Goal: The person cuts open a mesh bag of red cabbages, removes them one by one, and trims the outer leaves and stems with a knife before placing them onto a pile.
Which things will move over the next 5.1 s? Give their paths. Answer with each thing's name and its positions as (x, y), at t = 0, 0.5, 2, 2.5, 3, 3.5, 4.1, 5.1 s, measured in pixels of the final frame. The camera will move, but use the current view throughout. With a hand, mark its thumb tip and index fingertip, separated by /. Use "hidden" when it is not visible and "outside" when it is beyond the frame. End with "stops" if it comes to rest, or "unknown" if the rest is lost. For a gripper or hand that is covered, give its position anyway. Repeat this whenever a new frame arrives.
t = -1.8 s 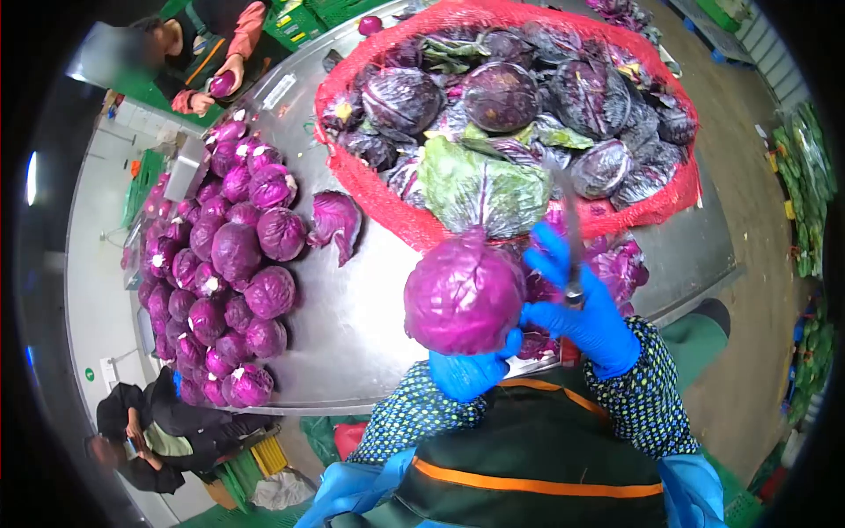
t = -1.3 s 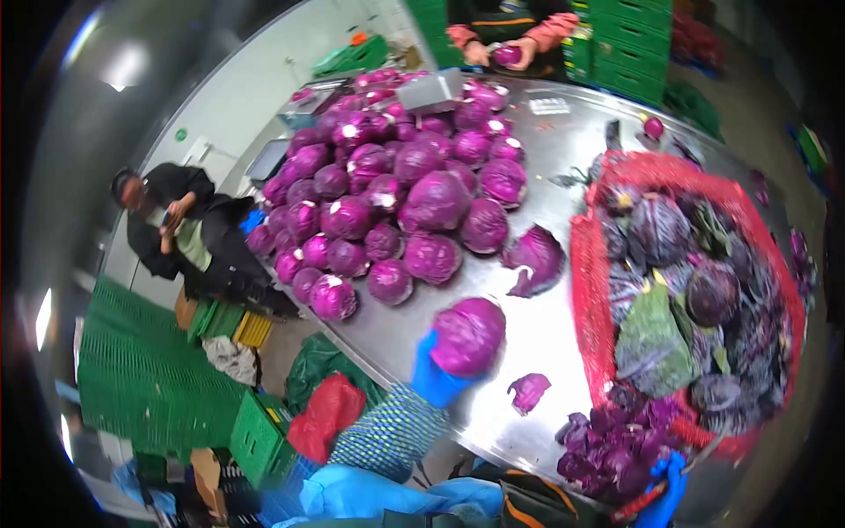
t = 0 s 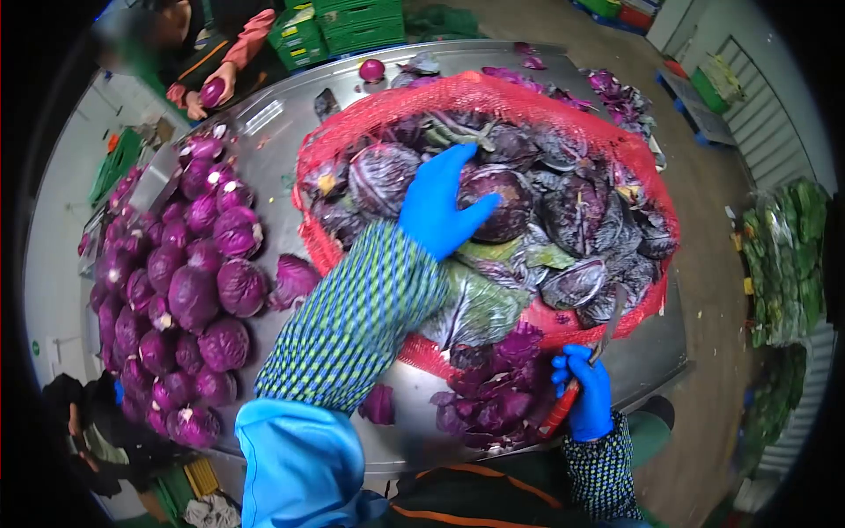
curved knife with red handle: (589, 363) (550, 297) (495, 425) (478, 411) (496, 405) (519, 412) (482, 418) (537, 392)
red cabbage with dark outer leaves: (494, 202) (487, 254) (452, 409) (461, 395) (464, 393) (470, 400) (454, 405) (482, 403)
left hand: (487, 206)/(461, 156) (488, 302)/(446, 228) (453, 448)/(432, 381) (478, 426)/(446, 365) (479, 420)/(449, 361) (472, 434)/(449, 375) (467, 432)/(438, 381) (484, 434)/(468, 379)
right hand: (573, 357)/(566, 348) (534, 244)/(529, 226) (487, 433)/(490, 417) (485, 428)/(495, 421) (493, 417)/(503, 407) (507, 421)/(514, 402) (484, 437)/(491, 430) (526, 414)/(530, 391)

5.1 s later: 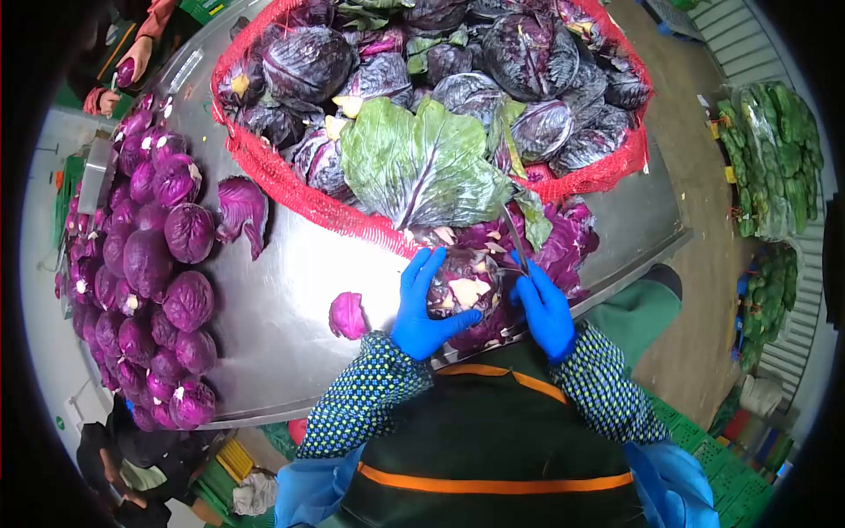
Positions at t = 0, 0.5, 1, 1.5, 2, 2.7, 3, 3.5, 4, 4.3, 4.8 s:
curved knife with red handle: (522, 257) (512, 249) (503, 242) (550, 220) (489, 274) (495, 257) (483, 275) (498, 278) (495, 298) (495, 293) (496, 290)
red cabbage with dark outer leaves: (463, 286) (468, 284) (483, 285) (461, 324) (444, 323) (439, 301) (445, 292) (440, 315) (462, 307) (460, 323) (460, 320)
left hand: (470, 320)/(434, 253) (474, 316)/(439, 258) (498, 322)/(458, 261) (472, 347)/(447, 291) (423, 303)/(419, 298) (439, 335)/(402, 284) (452, 319)/(423, 264) (448, 344)/(406, 291) (445, 329)/(426, 305) (414, 315)/(406, 310) (398, 294)/(395, 289)
right hand: (514, 287)/(513, 257) (497, 271)/(488, 243) (505, 278)/(502, 251) (519, 249)/(518, 242) (472, 284)/(474, 280) (476, 267)/(480, 246) (498, 306)/(496, 272) (476, 286)/(477, 267) (474, 324)/(484, 274) (483, 337)/(474, 280) (482, 328)/(474, 279)

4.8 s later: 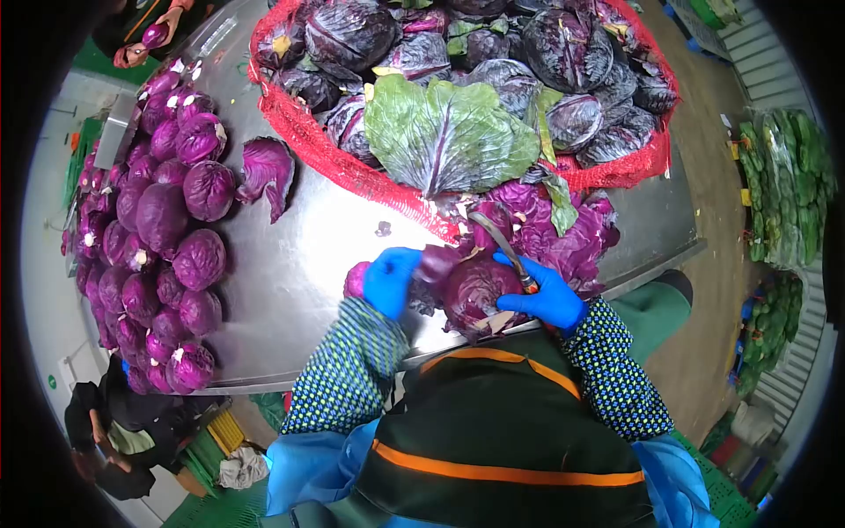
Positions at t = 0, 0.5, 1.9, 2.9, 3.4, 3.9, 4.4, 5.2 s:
curved knife with red handle: (519, 269) (550, 249) (526, 277) (521, 261) (539, 264) (532, 218) (507, 284) (535, 250)
red cabbage with dark outer leaves: (481, 296) (473, 282) (472, 278) (484, 277) (483, 284) (463, 293) (461, 297) (457, 297)
left hand: (419, 266)/(417, 261) (487, 324)/(447, 248) (462, 296)/(449, 239) (501, 315)/(459, 247) (501, 321)/(456, 256) (461, 313)/(444, 264) (419, 232)/(408, 215) (469, 323)/(435, 253)
right hand: (502, 306)/(497, 257) (532, 268)/(533, 232) (511, 294)/(517, 255) (535, 300)/(535, 266) (530, 266)/(537, 243) (508, 233)/(516, 221) (484, 308)/(494, 269) (509, 256)/(508, 258)

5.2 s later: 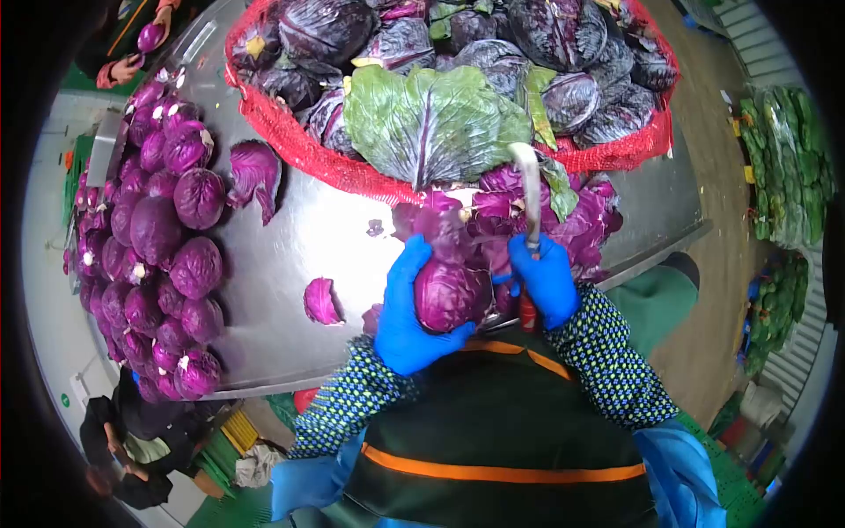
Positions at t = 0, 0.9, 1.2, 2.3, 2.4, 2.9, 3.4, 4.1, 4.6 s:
curved knife with red handle: (532, 240) (513, 236) (533, 232) (486, 231) (501, 236) (507, 235) (516, 232) (502, 254) (486, 269)
red cabbage with dark outer leaves: (450, 294) (459, 269) (442, 287) (353, 260) (359, 266) (393, 289) (389, 288) (376, 239) (374, 258)
left hand: (465, 321)/(426, 250) (487, 305)/(417, 236) (461, 329)/(410, 247) (410, 320)/(271, 259) (418, 331)/(274, 263) (378, 367)/(341, 250) (326, 337)/(357, 251) (334, 279)/(356, 223) (408, 343)/(298, 230)
right hand: (505, 248)/(504, 250) (478, 249)/(484, 225) (499, 231)/(509, 227) (433, 271)/(438, 207) (447, 261)/(455, 199) (482, 268)/(454, 217) (476, 284)/(463, 251) (460, 292)/(481, 209) (437, 324)/(459, 215)

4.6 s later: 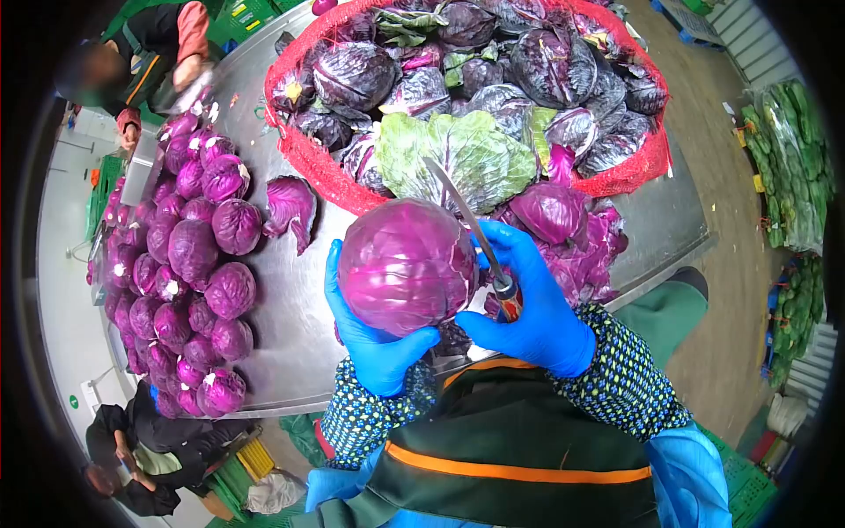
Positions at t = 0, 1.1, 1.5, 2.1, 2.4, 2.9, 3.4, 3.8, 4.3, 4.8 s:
curved knife with red handle: (498, 275) (526, 263) (549, 265) (554, 277) (511, 288) (523, 280) (492, 288) (484, 301) (484, 296) (482, 282)
red cabbage with dark outer leaves: (407, 268) (416, 284) (412, 262) (428, 303) (432, 299) (413, 302) (471, 319) (466, 302) stops
left hand: (435, 334)/(342, 248) (449, 352)/(344, 259) (345, 289)/(413, 248) (382, 337)/(384, 264) (374, 302)/(415, 264) (443, 322)/(430, 273) (488, 346)/(465, 290) (489, 322)/(443, 277) (488, 321)/(447, 274) (490, 320)/(450, 272)
right hand: (459, 322)/(474, 233) (497, 286)/(492, 237) (511, 289)/(505, 228) (545, 284)/(533, 262) (493, 315)/(486, 255) (483, 307)/(477, 253) (522, 323)/(511, 289) (521, 325)/(502, 299) (520, 320)/(499, 296) (513, 304)/(496, 278)

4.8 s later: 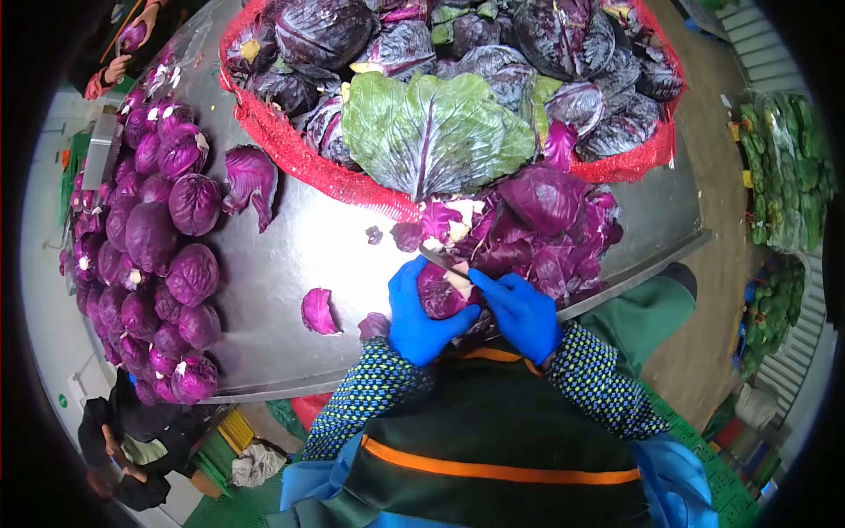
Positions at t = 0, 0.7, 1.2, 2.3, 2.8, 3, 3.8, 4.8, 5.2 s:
curved knife with red handle: (462, 273) (516, 285) (519, 290) (500, 326) (556, 278) (491, 317) (483, 319) (560, 253) (579, 261)
red cabbage with dark outer leaves: (448, 289) (449, 312) (467, 313) (430, 317) (408, 311) (413, 312) (440, 321) (412, 337) (350, 316)
left hand: (470, 315)/(427, 260) (476, 360)/(404, 284) (441, 337)/(466, 275) (462, 366)/(380, 281) (448, 363)/(348, 285) (451, 362)/(357, 281) (411, 326)/(452, 302) (433, 397)/(351, 284) (360, 388)/(304, 287)
right hand: (496, 298)/(479, 271) (500, 294)/(483, 253) (488, 321)/(490, 265) (469, 322)/(476, 277) (524, 292)/(545, 238) (465, 342)/(463, 284) (476, 337)/(466, 285) (523, 283)/(532, 230) (537, 274)/(533, 255)

